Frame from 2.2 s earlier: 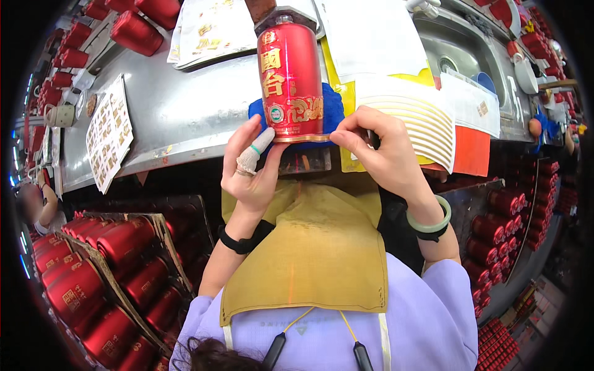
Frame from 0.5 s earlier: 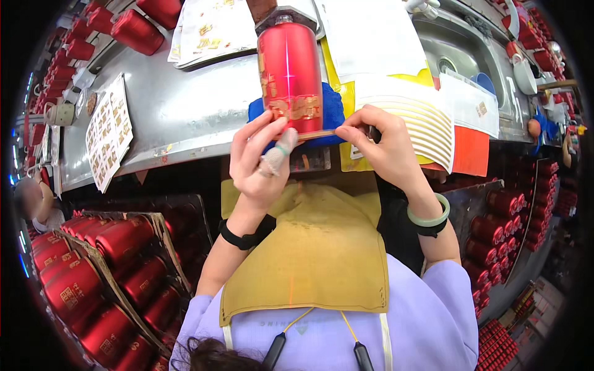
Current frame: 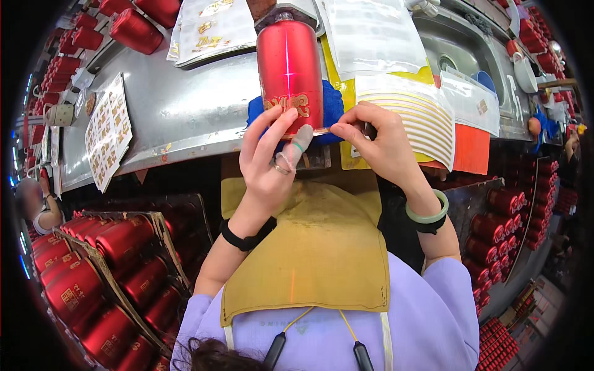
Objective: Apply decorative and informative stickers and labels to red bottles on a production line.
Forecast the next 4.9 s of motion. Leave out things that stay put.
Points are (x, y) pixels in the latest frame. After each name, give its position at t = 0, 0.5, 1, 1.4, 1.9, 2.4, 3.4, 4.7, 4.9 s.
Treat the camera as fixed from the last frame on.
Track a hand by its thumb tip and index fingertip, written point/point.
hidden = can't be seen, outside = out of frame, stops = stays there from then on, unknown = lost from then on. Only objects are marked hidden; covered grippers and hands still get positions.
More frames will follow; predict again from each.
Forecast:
thin gold strip: (316, 132) (311, 134) (306, 133) (299, 135) (305, 134) (300, 135) (300, 137) (295, 136) (295, 136)
dark scraper card: (368, 131) (365, 133) (360, 132) (354, 134) (355, 132) (344, 127) (343, 129) hidden hidden
left hand: (292, 134)/(299, 130) (287, 136)/(299, 128) (284, 136)/(295, 127) (276, 133)/(279, 125) (287, 133)/(295, 123) (279, 137)/(277, 125) (285, 142)/(280, 125) (285, 130)/(267, 89) (288, 129)/(275, 87)
right hand: (335, 130)/(343, 127) (331, 132)/(338, 130) (325, 132)/(333, 129) (317, 132)/(327, 129) (324, 128)/(334, 127) (306, 123)/(323, 125) (310, 123)/(319, 124) (474, 112)/(475, 109) (472, 107)/(471, 102)

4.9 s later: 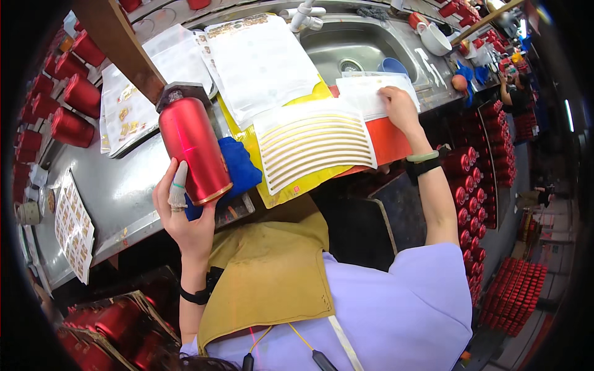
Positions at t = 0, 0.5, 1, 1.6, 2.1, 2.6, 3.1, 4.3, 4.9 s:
thin gold strip: (213, 196) (212, 196) (214, 196) (212, 198) (213, 198) (212, 199) (212, 198) (202, 202) (203, 202)
square gold seal decal: (381, 92) (351, 77) (190, 149) (177, 141) (176, 138) (174, 137) (176, 137) stops
dark scraper card: hidden hidden hidden hidden (216, 110) (223, 110) (224, 112) (222, 182) (220, 181)
left hand: (209, 190)/(182, 161) (214, 191)/(176, 160) (223, 193)/(173, 153) (200, 149)/(183, 129) (200, 148)/(184, 129) (189, 146)/(180, 128) (194, 147)/(180, 128) (180, 147)/(178, 131) (174, 147)/(173, 131)
right hand: (384, 97)/(382, 92) (352, 72)/(355, 68) (217, 122)/(213, 114) (189, 113)/(201, 95) (183, 122)/(207, 111) (187, 119)/(206, 112) (189, 121)/(207, 115) (213, 169)/(210, 159) (214, 160)/(210, 152)

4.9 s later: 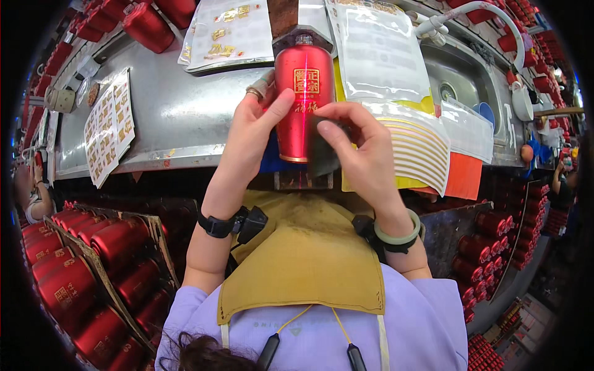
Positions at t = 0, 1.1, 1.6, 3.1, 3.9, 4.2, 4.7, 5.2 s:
red bottle with gold lettering: (304, 104) (305, 103) (305, 103) (304, 102) (307, 101) (306, 101) (307, 102) (311, 116)
thin gold strip: (294, 159) (305, 159) (305, 159) (305, 159) (306, 160) (306, 159) (306, 161) (324, 163)
dark scraper card: (324, 147) (343, 82) (342, 83) hidden (387, 63) (355, 59) (343, 70) hidden
left hand: (286, 90)/(282, 73) (307, 101)/(283, 70) (307, 105)/(283, 70) (230, 96)/(238, 86) (301, 67)/(291, 49) (286, 66)/(284, 50) (294, 67)/(284, 46) (291, 73)/(291, 62)
right hand: (328, 123)/(325, 113) (307, 74)/(325, 78) (309, 73)/(326, 76) (319, 42)/(313, 40) (387, 60)/(399, 44) (325, 53)/(336, 53) (314, 65)/(325, 66) (303, 56)/(304, 57)

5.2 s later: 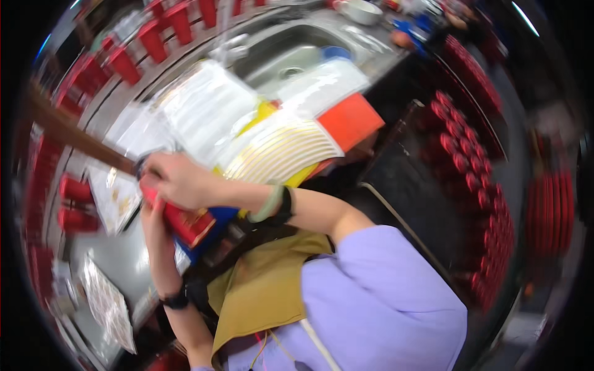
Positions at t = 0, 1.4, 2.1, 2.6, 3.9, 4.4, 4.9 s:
red bottle with gold lettering: (179, 211) (443, 121) hidden hidden hidden hidden hidden
dark scraper card: hidden hidden (157, 98) (79, 161) hidden hidden hidden
plain red bottle: (78, 220) (78, 220) (82, 225) (96, 252) (110, 263) stops
plain red bottle: (76, 189) (76, 189) (76, 189) (76, 189) (98, 264) (103, 263) (103, 263)
plain red bottle: hidden hidden hidden hidden (41, 201) (58, 174) (70, 158)
plain red bottle: hidden hidden hidden hidden (48, 179) (48, 179) (73, 132)
plain red bottle: hidden hidden hidden hidden (57, 154) (57, 154) (92, 113)
left hand: (158, 192)/(159, 181) (153, 223)/(130, 207) (73, 210)/(61, 223) (96, 243)/(82, 246) (29, 219)/(34, 219) (54, 163)/(39, 166) (69, 148)/(54, 148)
right hand: (147, 181)/(152, 178) (437, 111)/(443, 108) (154, 111)/(147, 104) (82, 172)/(68, 168) (97, 251)/(85, 260) (60, 141)/(49, 151) (78, 109)/(67, 112)

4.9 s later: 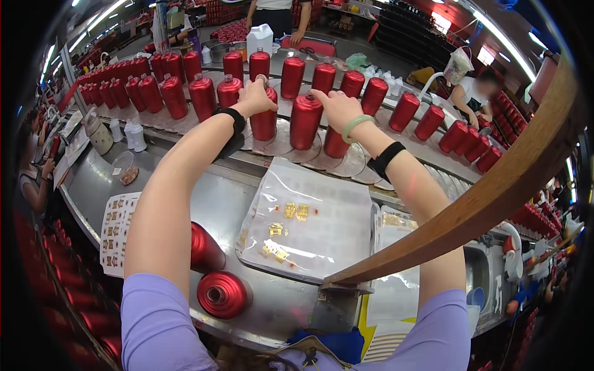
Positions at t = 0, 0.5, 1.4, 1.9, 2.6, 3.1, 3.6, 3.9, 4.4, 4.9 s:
plain red bottle: (264, 116) (240, 144) (172, 198) stops
plain red bottle: (305, 122) (324, 135) (214, 214) stops
plain red bottle: (336, 139) (357, 144) (239, 189) (234, 177) stops
plain red bottle: (203, 96) (203, 96) (203, 96) (298, 122) (271, 121) (220, 147) stops
plain red bottle: (174, 96) (174, 96) (174, 96) (250, 112) (215, 117) (179, 166) stops
plain red bottle: (151, 94) (151, 94) (151, 94) (151, 94) (151, 94) (151, 94) (151, 94) (304, 126) (448, 347) hidden
left hand: (275, 111)/(262, 86) (250, 144)/(250, 110) (183, 163)/(186, 124) (264, 108)/(257, 82) (221, 117)/(219, 89) (181, 172)/(176, 136) (187, 172)/(178, 143) (190, 141)/(175, 122) (161, 52)/(135, 32) outside/(374, 328)
right hand: (327, 111)/(315, 93) (327, 114)/(327, 113) (217, 184)/(209, 181) (297, 99)/(308, 88) (278, 97)/(286, 91) (230, 126)/(230, 117) (253, 114)/(249, 97) (314, 99)/(316, 94) (436, 187)/(433, 178) (407, 351)/(401, 347)

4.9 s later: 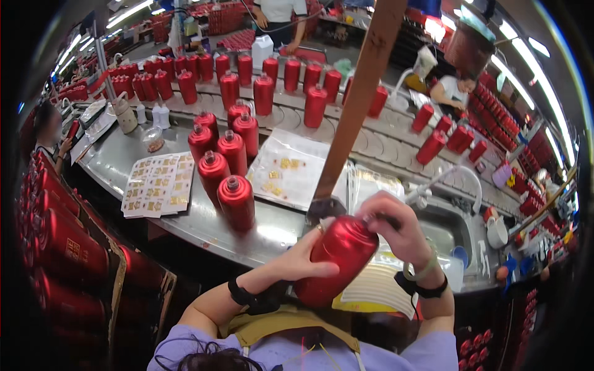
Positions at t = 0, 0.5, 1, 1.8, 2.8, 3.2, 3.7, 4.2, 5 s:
dark scraper card: (391, 222) (349, 249) hidden hidden hidden (350, 221) (345, 228) (352, 223) (351, 223)
plain red bottle: (336, 262) (330, 251) (326, 233) (320, 231) (330, 233) stops
gold two-character decal: (291, 163) (291, 163) (291, 163) (298, 163) (337, 231) (331, 228) stops
left hand: (338, 266)/(342, 217) (323, 225)/(320, 232) (332, 250)/(316, 222) (335, 258)/(312, 215) (326, 247)/(311, 212) stops
right hand: (366, 223)/(358, 212) (332, 244)/(346, 222) (352, 192)/(349, 188) (315, 163)/(317, 160) (330, 228)/(341, 228) (331, 221)/(334, 219) (322, 231)/(332, 216) (330, 221)/(336, 216) (331, 220)/(336, 212)

